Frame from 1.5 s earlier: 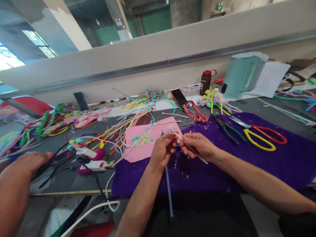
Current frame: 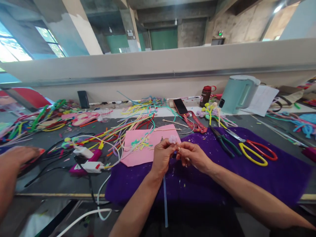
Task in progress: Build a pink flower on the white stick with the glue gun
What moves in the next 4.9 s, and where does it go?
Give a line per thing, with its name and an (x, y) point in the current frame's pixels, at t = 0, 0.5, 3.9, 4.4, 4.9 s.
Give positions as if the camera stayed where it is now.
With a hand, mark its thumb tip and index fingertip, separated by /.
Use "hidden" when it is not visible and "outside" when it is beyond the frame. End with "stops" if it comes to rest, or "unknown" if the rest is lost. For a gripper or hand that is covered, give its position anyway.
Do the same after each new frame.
pink flower on white stick: (173, 142) (179, 136) outside outside (172, 207)
scissors with red and yellow handles: (247, 145) (247, 145) (254, 154) (282, 153) (276, 170)
left hand: (178, 145)/(177, 146) (178, 143)/(180, 145) outside outside (176, 225)/(182, 216)
right hand: (180, 149)/(179, 153) (185, 143)/(182, 148) (262, 147)/(270, 159) (279, 163)/(276, 164) (247, 178)/(245, 161)

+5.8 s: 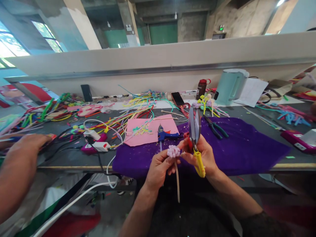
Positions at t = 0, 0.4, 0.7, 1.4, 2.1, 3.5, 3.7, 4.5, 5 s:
pink flower on white stick: (174, 152) (173, 152) (172, 153) (159, 147) (159, 151) stops
scissors with red and yellow handles: (195, 145) (196, 141) (190, 148) (192, 152) (180, 161) stops
left hand: (176, 157)/(178, 154) (174, 156)/(177, 156) (175, 157)/(177, 158) (163, 151)/(167, 151) (165, 157)/(166, 158) stops
right hand: (183, 156)/(188, 141) (182, 153)/(189, 139) (178, 158)/(185, 142) (187, 162)/(188, 151) (185, 170)/(184, 153) (182, 169)/(183, 157) stops

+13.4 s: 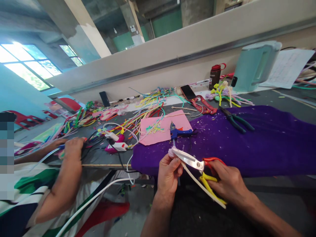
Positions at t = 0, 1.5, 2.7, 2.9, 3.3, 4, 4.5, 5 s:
pink flower on white stick: (172, 153) (192, 155) (197, 169) (192, 173) (186, 173) (184, 169) stops
scissors with red and yellow handles: (201, 167) (223, 170) (231, 183) (230, 183) (219, 184) (217, 181) stops
left hand: (180, 158)/(178, 158) (199, 162)/(194, 161) (205, 176)/(200, 175) (202, 180)/(197, 178) (193, 181)/(188, 181) (189, 175)/(186, 176) stops
right hand: (207, 177)/(205, 165) (223, 184)/(224, 173) (227, 197)/(234, 184) (227, 198)/(234, 186) (219, 198)/(224, 184) (218, 191)/(221, 182) (215, 195)/(218, 182) (214, 197)/(218, 183)

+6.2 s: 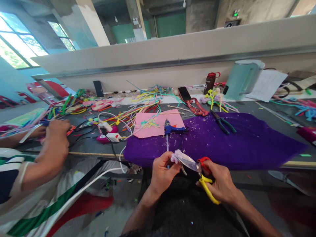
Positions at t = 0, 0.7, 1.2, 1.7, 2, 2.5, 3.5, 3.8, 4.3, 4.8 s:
pink flower on white stick: (176, 157) (176, 158) (176, 156) (175, 156) (175, 156) (175, 156) (169, 151) (170, 152) stops
left hand: (181, 162)/(178, 164) (183, 163)/(179, 164) (180, 163)/(178, 163) (181, 162)/(177, 163) (181, 162)/(178, 163) (181, 162)/(178, 162) (174, 156)/(172, 157) (176, 158)/(172, 157) stops
right hand: (199, 181)/(202, 169) (198, 183)/(200, 171) (200, 181)/(202, 168) (198, 181)/(201, 167) (198, 182)/(200, 167) (199, 180)/(201, 170) (194, 180)/(199, 170) (194, 179)/(199, 171) (194, 178)/(199, 172) (195, 176)/(200, 169)

